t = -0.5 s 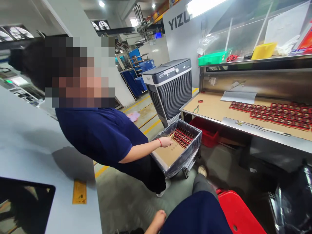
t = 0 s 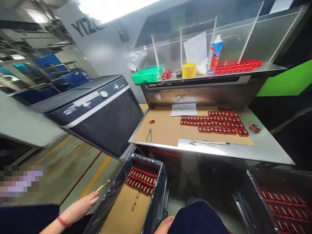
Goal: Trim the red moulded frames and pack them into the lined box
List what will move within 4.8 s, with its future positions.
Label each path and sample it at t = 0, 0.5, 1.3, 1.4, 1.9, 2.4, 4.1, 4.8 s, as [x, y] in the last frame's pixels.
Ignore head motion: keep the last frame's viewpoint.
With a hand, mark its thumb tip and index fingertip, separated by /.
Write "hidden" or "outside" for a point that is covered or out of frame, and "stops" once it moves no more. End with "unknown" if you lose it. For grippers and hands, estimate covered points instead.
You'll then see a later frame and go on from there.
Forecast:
white printed paper sheet: [184, 109] [184, 109] [190, 108] [189, 106] [175, 110] [176, 109] [149, 61] [146, 68]
yellow-handled cutters: [102, 187] [102, 187] [102, 187] [102, 187] [102, 187] [102, 187] [129, 89] [131, 53]
left hand: [93, 183]/[94, 191] [169, 160]/[170, 159] [170, 131]/[171, 133] [172, 129]/[172, 131] [168, 119]/[170, 120] [162, 114]/[164, 113] [131, 82]/[132, 84] [130, 57]/[132, 58]

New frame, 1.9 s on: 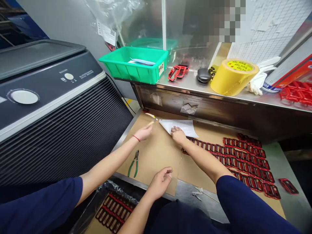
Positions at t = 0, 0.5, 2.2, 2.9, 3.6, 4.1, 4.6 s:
white printed paper sheet: [179, 127] [182, 128] [146, 30] [139, 48] [139, 52] stops
yellow-handled cutters: [153, 119] [153, 119] [72, 116] [90, 2] [133, 60] [129, 61] [129, 61]
left hand: [171, 176]/[173, 170] [161, 163]/[164, 157] [54, 127]/[71, 123] outside/[80, 3] [113, 46]/[119, 50] [122, 151]/[133, 150] [190, 197]/[181, 170]
right hand: [171, 137]/[172, 136] [169, 136]/[169, 136] [111, 18]/[112, 28] [108, 61]/[113, 55] [129, 151]/[124, 148] unknown

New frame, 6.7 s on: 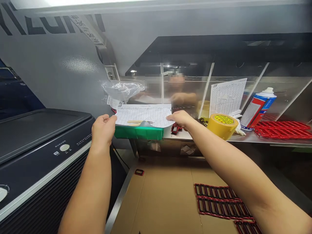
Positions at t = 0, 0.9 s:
left hand: [115, 117]/[110, 116] [109, 123]/[106, 122]

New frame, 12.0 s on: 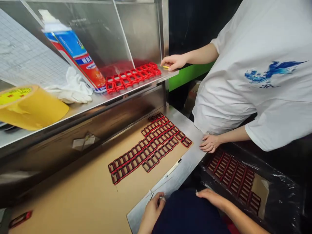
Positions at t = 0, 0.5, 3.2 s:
left hand: [164, 199]/[165, 197] [172, 202]/[173, 201] unknown
right hand: [197, 193]/[199, 203] [177, 187]/[181, 191] [192, 147]/[190, 145]

